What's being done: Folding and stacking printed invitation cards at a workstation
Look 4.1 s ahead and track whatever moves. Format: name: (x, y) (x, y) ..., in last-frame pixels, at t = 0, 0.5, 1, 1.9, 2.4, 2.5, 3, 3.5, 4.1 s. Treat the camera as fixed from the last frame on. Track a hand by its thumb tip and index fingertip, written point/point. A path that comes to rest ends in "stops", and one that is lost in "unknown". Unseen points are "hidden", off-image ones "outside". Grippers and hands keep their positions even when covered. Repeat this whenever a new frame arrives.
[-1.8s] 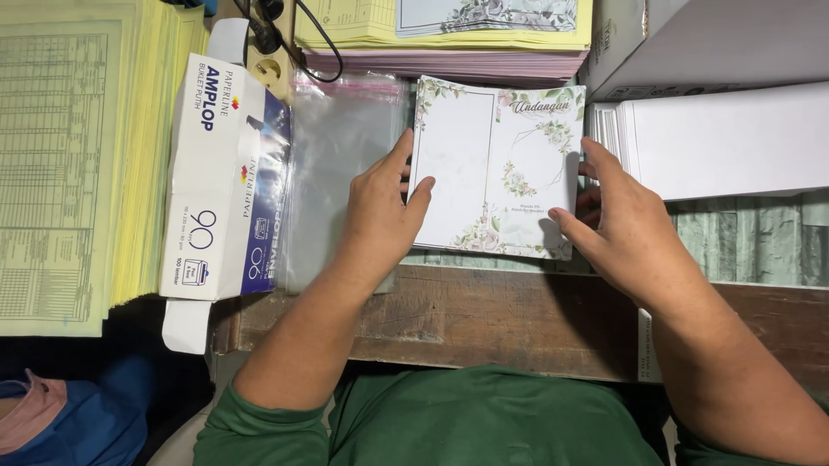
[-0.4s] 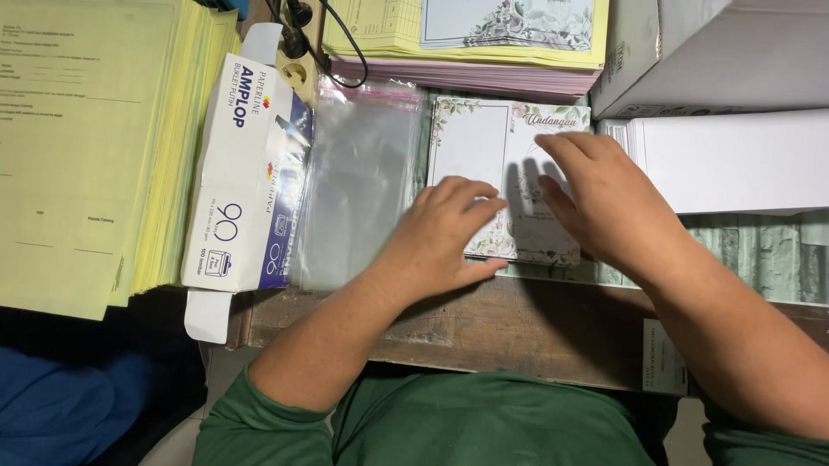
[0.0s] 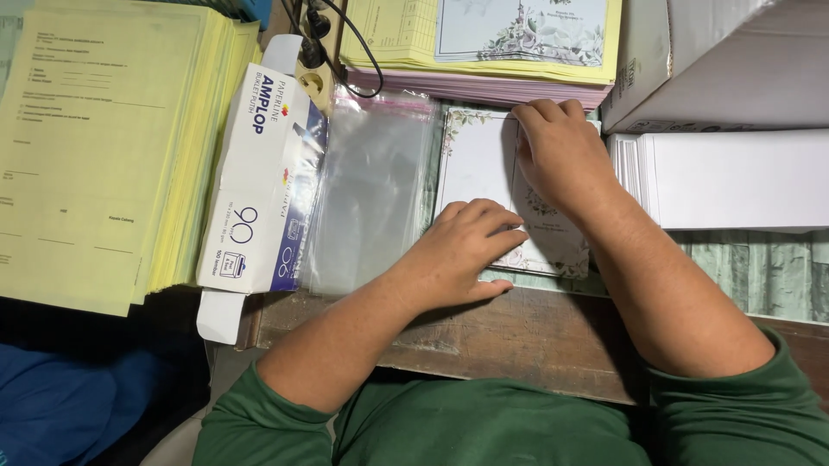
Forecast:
stack of floral invitation cards: (516, 192) (516, 192) (516, 192) (524, 196) (522, 205) (524, 213) (556, 192) (561, 186) (536, 171)
left hand: (507, 285)/(523, 239) (506, 273)/(521, 235) (505, 272)/(518, 236) (504, 282)/(514, 244) (493, 207)/(441, 148) (487, 202)/(467, 162) (475, 208)/(471, 187) (472, 191)/(464, 170) (469, 189)/(441, 153)
right hand: (529, 142)/(517, 112) (514, 146)/(512, 112) (503, 150)/(512, 113) (504, 154)/(517, 118) (543, 167)/(540, 135) (542, 180)/(543, 149) (630, 196)/(650, 154) (589, 221)/(637, 182) (592, 208)/(623, 160)

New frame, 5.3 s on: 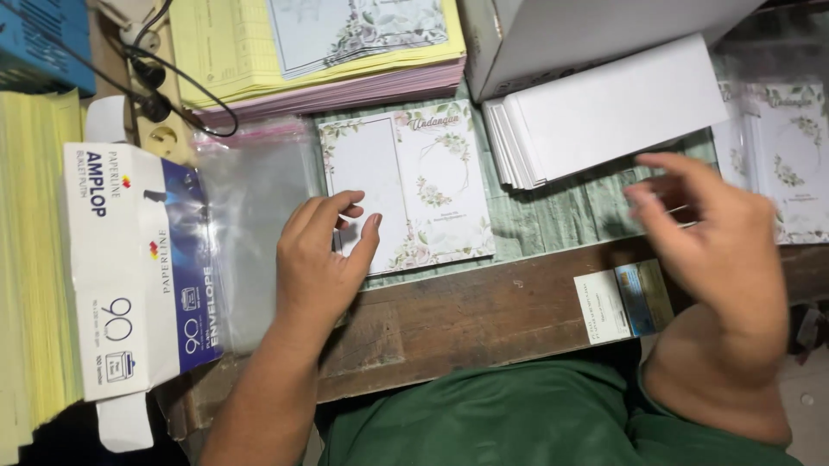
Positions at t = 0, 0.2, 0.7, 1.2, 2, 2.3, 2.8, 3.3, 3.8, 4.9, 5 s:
single floral invitation card: (793, 162) (793, 162) (803, 188) (700, 132) (509, 176) (500, 177) (475, 190) (460, 197) (187, 144) (124, 172) (102, 180)
clear plastic sleeve: (793, 149) (793, 149) (805, 177) (698, 112) (492, 176) (483, 178) (483, 177) (470, 185) (477, 116) (120, 310) (116, 309)
left hand: (374, 220)/(363, 201) (394, 235)/(388, 217) (396, 241)/(397, 225) (405, 250)/(395, 217) (368, 219)/(321, 176) (358, 212)/(327, 225) (376, 219)/(370, 202) (365, 216)/(362, 210) (96, 246)/(72, 207) (100, 316)/(46, 323) (95, 318)/(40, 327)
right hand: (640, 198)/(643, 163) (793, 208)/(809, 165) (771, 264)/(766, 228) (724, 190)/(718, 161) (599, 129)/(605, 109) (593, 133)/(599, 116) (584, 140)/(587, 121) (581, 148)/(587, 131) (585, 143)/(586, 111) (286, 317)/(275, 317) (283, 323)/(272, 322)

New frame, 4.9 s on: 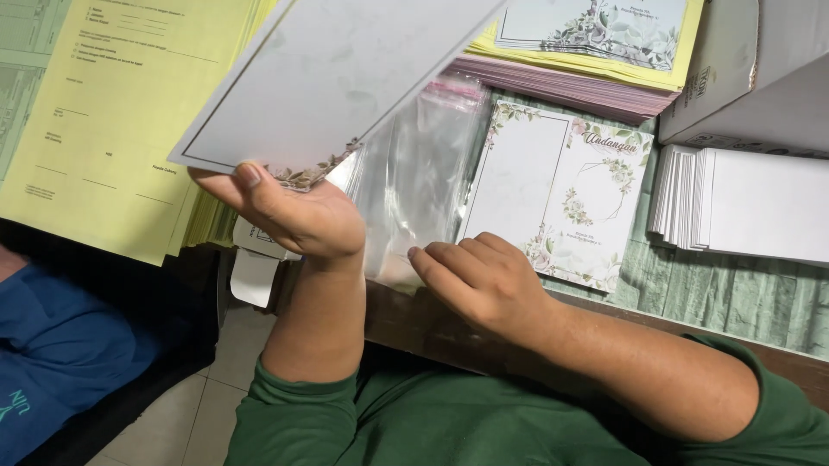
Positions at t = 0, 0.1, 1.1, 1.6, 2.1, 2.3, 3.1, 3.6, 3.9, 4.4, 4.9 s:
single floral invitation card: (339, 71) (317, 70) (393, 75) (456, 87) (514, 154) (520, 156) (529, 164) (497, 162) (512, 164) (576, 184) (561, 192)
left hand: (265, 183)/(228, 168) (257, 183)/(220, 169) (285, 169)/(235, 148) (347, 142)/(338, 115) (489, 190)/(475, 120) (533, 223)/(503, 127) (516, 184)/(498, 134) (511, 179)/(514, 116) (513, 179)/(505, 105) (488, 169)/(474, 99) (513, 196)/(523, 155)
right hand: (429, 257)/(420, 253) (425, 261)/(416, 256) (407, 301)/(399, 250) (413, 299)/(400, 257) (524, 242)/(555, 106) (522, 245)/(544, 116) (557, 207)/(535, 135) (596, 218)/(535, 147) (492, 302)/(502, 185) (570, 266)/(540, 208) (531, 280)/(518, 214)

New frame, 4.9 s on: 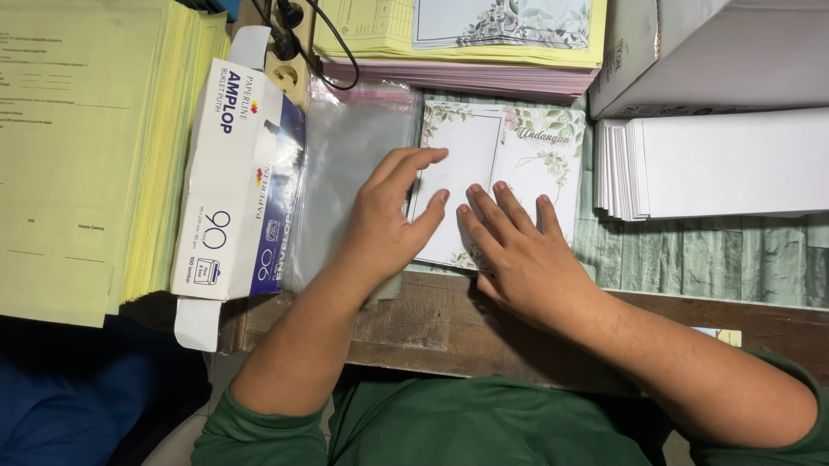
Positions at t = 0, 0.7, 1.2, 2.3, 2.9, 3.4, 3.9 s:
left hand: (444, 198)/(445, 157) (466, 234)/(460, 179) (474, 270)/(480, 204) (488, 272)/(489, 213) stops
right hand: (483, 276)/(460, 213) (501, 271)/(471, 220) (493, 273)/(473, 221) (497, 138)/(503, 98) (490, 137)/(500, 102) (495, 163)/(501, 104) (497, 164)/(504, 107)

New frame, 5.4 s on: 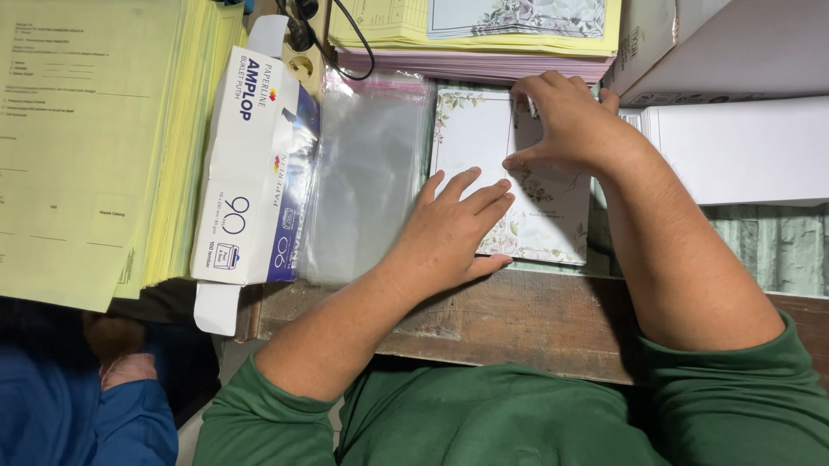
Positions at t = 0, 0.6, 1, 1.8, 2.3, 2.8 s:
right hand: (504, 167)/(515, 92) (506, 162)/(513, 80) (505, 168)/(513, 86) (512, 167)/(515, 85) (585, 248)/(562, 199) outside

